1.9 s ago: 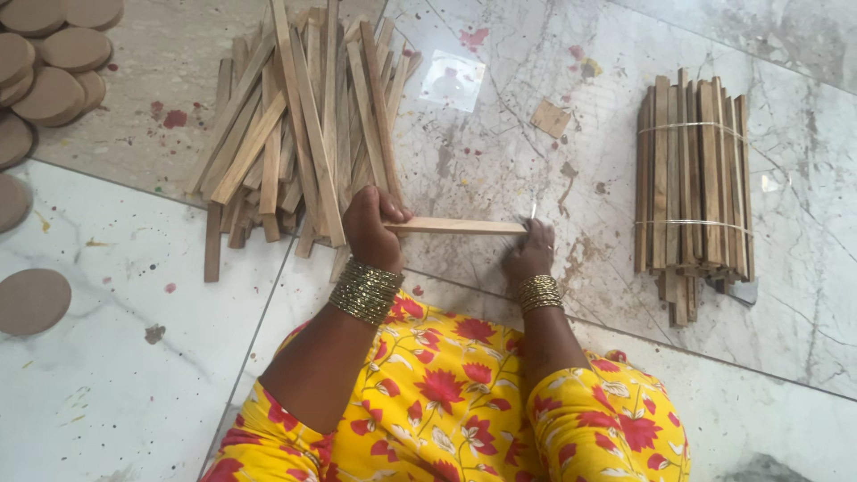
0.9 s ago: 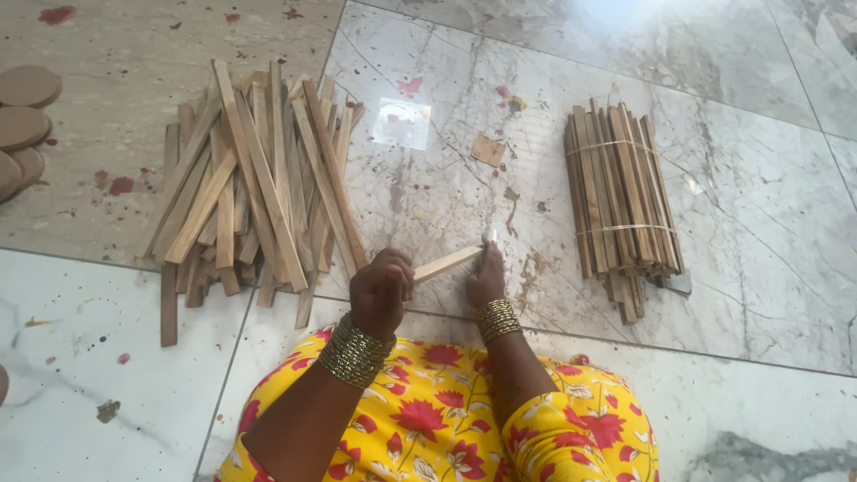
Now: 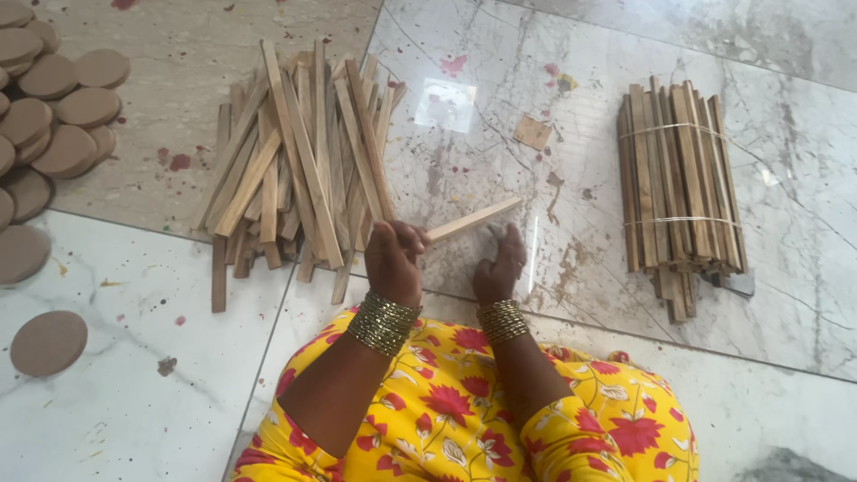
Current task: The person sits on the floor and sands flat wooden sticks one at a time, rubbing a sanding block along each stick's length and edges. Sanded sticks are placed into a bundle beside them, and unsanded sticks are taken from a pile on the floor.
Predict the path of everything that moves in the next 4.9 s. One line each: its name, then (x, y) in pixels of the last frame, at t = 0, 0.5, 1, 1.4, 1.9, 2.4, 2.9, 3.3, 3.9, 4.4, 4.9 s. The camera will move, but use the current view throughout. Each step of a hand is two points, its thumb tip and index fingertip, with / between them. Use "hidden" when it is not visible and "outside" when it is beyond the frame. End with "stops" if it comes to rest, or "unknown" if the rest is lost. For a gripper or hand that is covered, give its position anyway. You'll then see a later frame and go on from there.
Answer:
flat wooden stick: (458, 225) (448, 236) (441, 228) (435, 234) (439, 236) (435, 230) (432, 225) (434, 229) (429, 228) (456, 229) (429, 161)
small dark sandpaper piece: (498, 236) (483, 227) (448, 225) (520, 236) (476, 235) (418, 227) (485, 233) (489, 238) (483, 237) (435, 222) (505, 235)
left hand: (379, 227)/(407, 238) (341, 224)/(366, 236) (320, 208)/(336, 211) (312, 207)/(332, 214) (308, 210)/(328, 219) (325, 215)/(323, 209) (336, 204)/(334, 199) (311, 212)/(331, 225) (308, 219)/(327, 211) (374, 213)/(382, 212) (334, 206)/(350, 191)
right hand: (494, 261)/(511, 222) (484, 259)/(478, 219) (454, 263)/(445, 223) (518, 248)/(515, 221) (480, 258)/(464, 229) (436, 272)/(420, 229) (486, 259)/(475, 220) (479, 259)/(483, 223) (481, 255)/(472, 226) (450, 268)/(438, 224) (497, 254)/(505, 209)

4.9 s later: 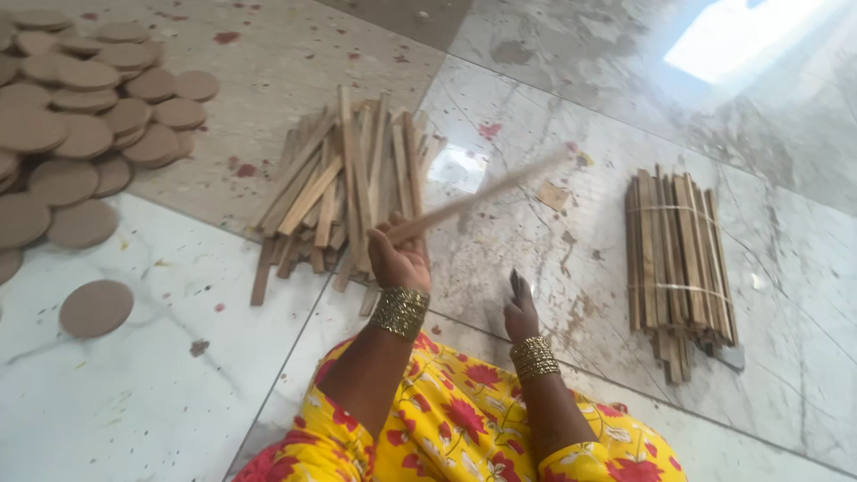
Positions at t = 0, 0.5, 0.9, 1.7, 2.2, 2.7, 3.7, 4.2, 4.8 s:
flat wooden stick: (471, 199) (360, 172) (358, 178) (364, 186) stops
flat wooden stick: hidden hidden hidden (656, 272) (652, 276) (655, 343) (510, 301) (511, 258) (488, 269)
small dark sandpaper piece: (516, 284) (406, 248) (623, 328) (624, 343) (618, 355) (661, 473) (543, 316) (515, 307) (557, 301)
left hand: (369, 231)/(384, 221) (358, 218)/(350, 211) (358, 222)/(309, 227) (630, 296)/(637, 293) (642, 318)/(641, 313) (669, 425)/(656, 428) (476, 294)/(485, 295) (479, 268)/(478, 258) (484, 278)/(479, 277)
right hand: (507, 300)/(518, 260) (406, 274)/(409, 234) (612, 343)/(624, 318) (649, 334)/(652, 329) (638, 336)/(645, 341) (668, 450)/(646, 432) (538, 337)/(534, 311) (509, 324)/(517, 295) (550, 319)/(557, 297)

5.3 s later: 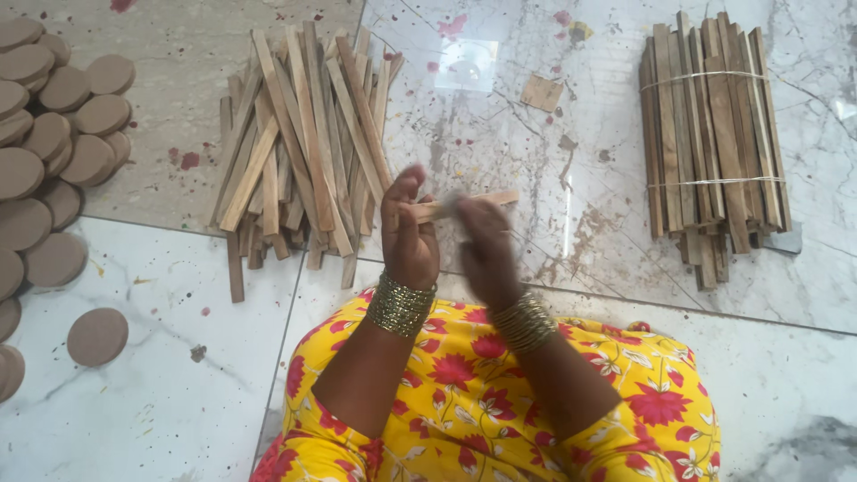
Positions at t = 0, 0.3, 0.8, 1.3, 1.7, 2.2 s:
flat wooden stick: (458, 206) (462, 223) (453, 214) (457, 212) (458, 212) (457, 222)
small dark sandpaper piece: (453, 206) (457, 213) (417, 207) (419, 212) (518, 210) (536, 219)
left hand: (399, 210)/(409, 182) (371, 206)/(389, 176) (360, 204)/(381, 197) (359, 200)/(379, 198) (365, 195)/(385, 193) (364, 206)/(383, 219)
right hand: (473, 238)/(460, 204) (476, 245)/(455, 209) (437, 260)/(420, 215) (444, 262)/(426, 220) (521, 237)/(509, 195) (531, 225)/(524, 194)

